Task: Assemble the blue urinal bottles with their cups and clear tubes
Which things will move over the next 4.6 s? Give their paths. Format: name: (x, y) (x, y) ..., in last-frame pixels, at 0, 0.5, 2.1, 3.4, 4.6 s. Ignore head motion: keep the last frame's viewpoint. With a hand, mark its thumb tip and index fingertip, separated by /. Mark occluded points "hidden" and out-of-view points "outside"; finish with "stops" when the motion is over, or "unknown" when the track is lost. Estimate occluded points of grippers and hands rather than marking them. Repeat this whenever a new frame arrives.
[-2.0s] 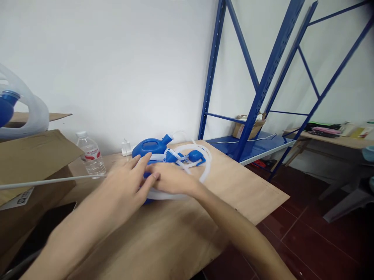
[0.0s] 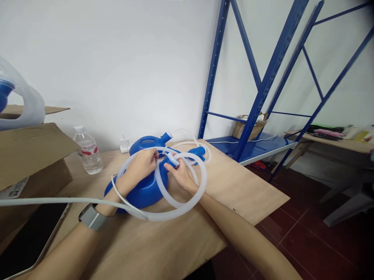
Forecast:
clear corrugated tube with connector: (171, 215) (171, 215) (172, 204) (169, 225) (156, 263)
left hand: (153, 156)/(158, 157) (165, 157)/(158, 146) (170, 168)/(160, 166) (167, 174)/(153, 173) unknown
right hand: (165, 163)/(169, 154) (165, 157)/(167, 152) (179, 139)/(179, 154) (171, 172)/(168, 158) (167, 174)/(161, 163)

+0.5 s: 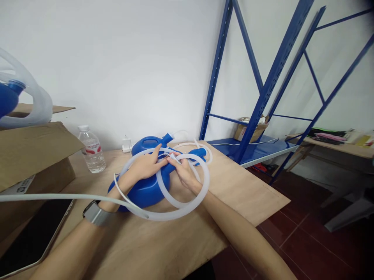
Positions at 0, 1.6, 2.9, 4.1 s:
clear corrugated tube with connector: (174, 215) (175, 204) (171, 225) (159, 261)
left hand: (168, 157)/(161, 147) (173, 168)/(163, 166) (170, 174)/(156, 173) unknown
right hand: (168, 157)/(170, 152) (182, 140)/(182, 155) (173, 173)/(170, 158) (170, 174)/(164, 163)

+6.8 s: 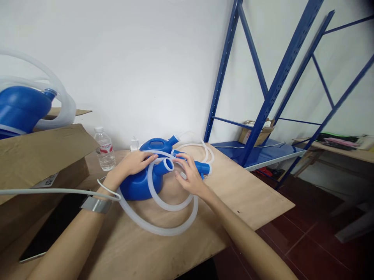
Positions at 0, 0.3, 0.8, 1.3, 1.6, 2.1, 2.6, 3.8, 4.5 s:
blue cup with handle: (202, 168) (202, 168) (202, 168) (202, 168) (202, 168) (197, 162) (192, 137) (156, 154) (151, 147)
clear corrugated tube with connector: (167, 231) (168, 238) (164, 238) (161, 243) (164, 245) (162, 245) (149, 267) (132, 240) (124, 236)
white plastic ring: (169, 164) (166, 163) (183, 160) (175, 170) (168, 181) stops
white plastic ring: hidden hidden hidden hidden hidden hidden hidden (176, 154) (166, 143)
clear cap with tab: (210, 169) (210, 169) (210, 169) (210, 169) (210, 166) (210, 163) (208, 141) (181, 157) (200, 154)
left hand: (158, 156)/(157, 158) (155, 156)/(151, 164) (153, 158)/(148, 166) (152, 158)/(148, 165) (152, 158)/(148, 165) (150, 156)/(149, 161) (144, 145)/(147, 144) (149, 142)/(148, 148) (140, 144)/(139, 149)
right hand: (172, 172)/(172, 159) (161, 171)/(167, 176) (185, 153)/(181, 164) (170, 174)/(175, 179) (182, 159)/(183, 165) (205, 168)/(206, 158) (201, 136)/(208, 136) (180, 156)/(185, 151) (193, 158)/(195, 150)

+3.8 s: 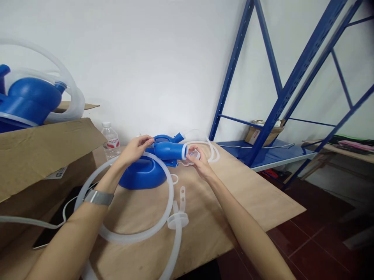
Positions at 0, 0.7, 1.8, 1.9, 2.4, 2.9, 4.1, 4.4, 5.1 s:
blue cup with handle: (169, 151) (160, 144) (169, 160) (161, 154) (174, 163) (179, 165) (188, 161) (188, 162) (188, 159)
clear corrugated tube with connector: (139, 236) (131, 231) (134, 247) (133, 241) (136, 249) (136, 258) (139, 268) (137, 275) (140, 254)
white plastic ring: (184, 152) (174, 140) (183, 160) (193, 154) (192, 166) (192, 178) stops
clear cap with tab: (194, 155) (209, 153) (205, 183) stops
left hand: (156, 139)/(155, 144) (147, 140)/(146, 145) (151, 145)/(148, 153) (145, 144)/(144, 151) (162, 149)/(156, 155) (168, 154)/(161, 162) (169, 158)/(163, 159) (171, 156)/(161, 166) (168, 159)/(160, 159)
right hand: (187, 154)/(192, 150) (200, 156)/(201, 148) (185, 154)/(184, 152) (195, 150)/(195, 149) (181, 171)/(186, 174) (178, 163)/(182, 155) (186, 156)/(190, 154) (185, 164)/(189, 153) (191, 148)/(189, 151)

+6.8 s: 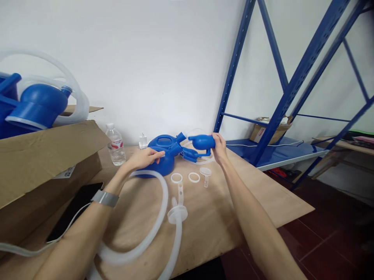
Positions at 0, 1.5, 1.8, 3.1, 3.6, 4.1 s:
blue cup with handle: (203, 142) hidden (183, 170) (181, 161) (179, 158) (183, 171)
clear corrugated tube with connector: (137, 250) (146, 254) stops
white plastic ring: (176, 178) (177, 154) (181, 155) (174, 149) (170, 149) hidden
left hand: (169, 153)/(160, 164) (179, 155)/(180, 151) (192, 170)/(188, 150) (184, 154)/(180, 142) (182, 154)/(177, 140) (181, 173)/(179, 167)

